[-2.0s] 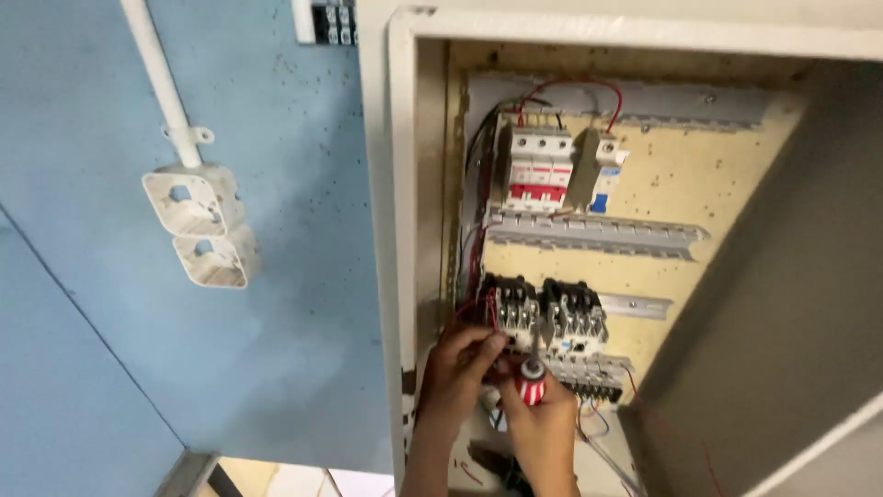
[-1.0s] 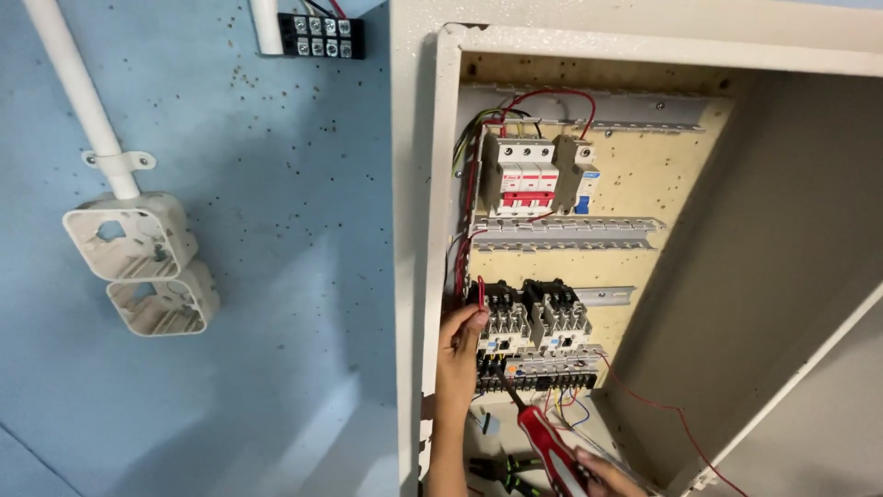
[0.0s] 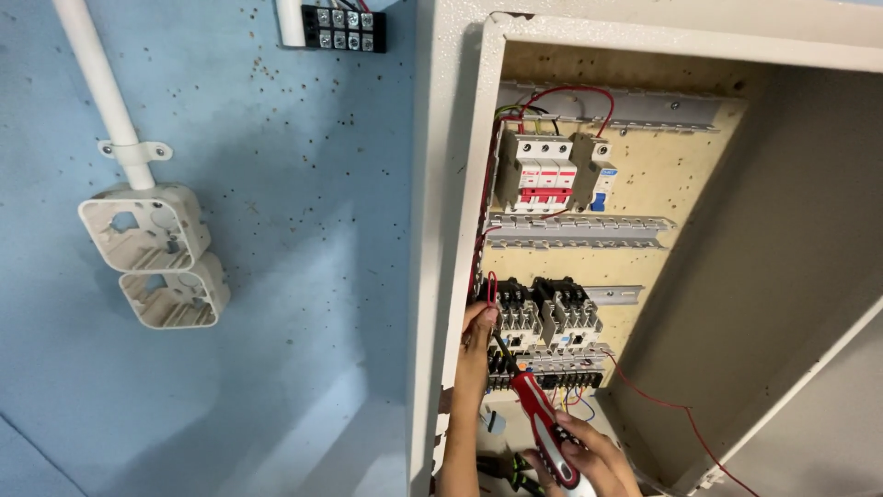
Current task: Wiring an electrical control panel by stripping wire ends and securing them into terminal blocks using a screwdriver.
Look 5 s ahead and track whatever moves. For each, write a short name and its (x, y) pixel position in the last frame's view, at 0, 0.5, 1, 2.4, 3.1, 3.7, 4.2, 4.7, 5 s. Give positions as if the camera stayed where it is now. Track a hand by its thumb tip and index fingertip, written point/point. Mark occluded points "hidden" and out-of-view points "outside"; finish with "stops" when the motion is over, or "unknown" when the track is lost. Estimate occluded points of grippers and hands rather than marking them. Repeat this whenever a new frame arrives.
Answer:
screwdriver with red stars-and-stripes handle: (534, 406) (527, 402) (522, 401) (526, 404) (518, 410) (532, 405) (535, 399) (527, 405) (568, 417)
right hand: (564, 455)/(554, 429) (513, 454)/(536, 437) (503, 465)/(514, 459) (540, 481)/(543, 456) (537, 468)/(545, 452) (527, 450)/(559, 453) (528, 466)/(555, 454) (541, 482)/(536, 446) (574, 447)/(580, 408)

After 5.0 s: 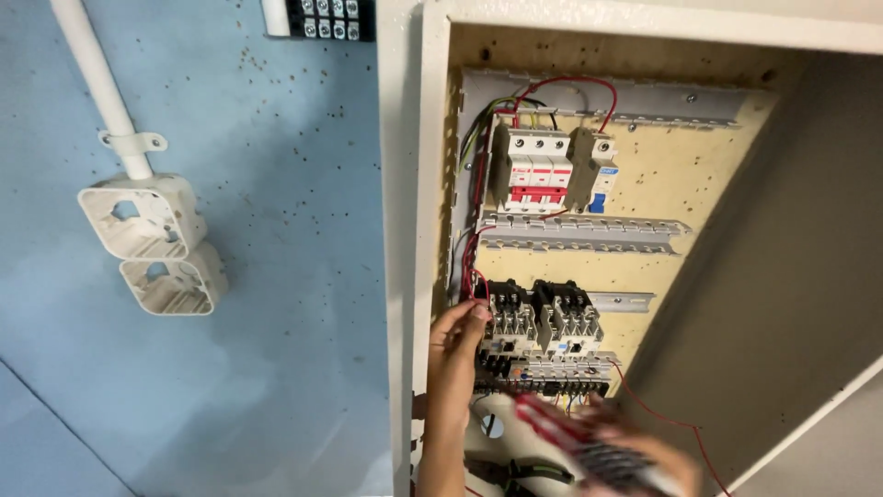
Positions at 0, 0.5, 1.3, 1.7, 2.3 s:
screwdriver with red stars-and-stripes handle: (555, 425) (537, 396) (523, 389) (518, 385) (517, 433)
right hand: (559, 456)/(568, 416) (507, 342)/(517, 328) (503, 344)/(501, 337) (494, 342)/(501, 332) (503, 346)/(500, 341)

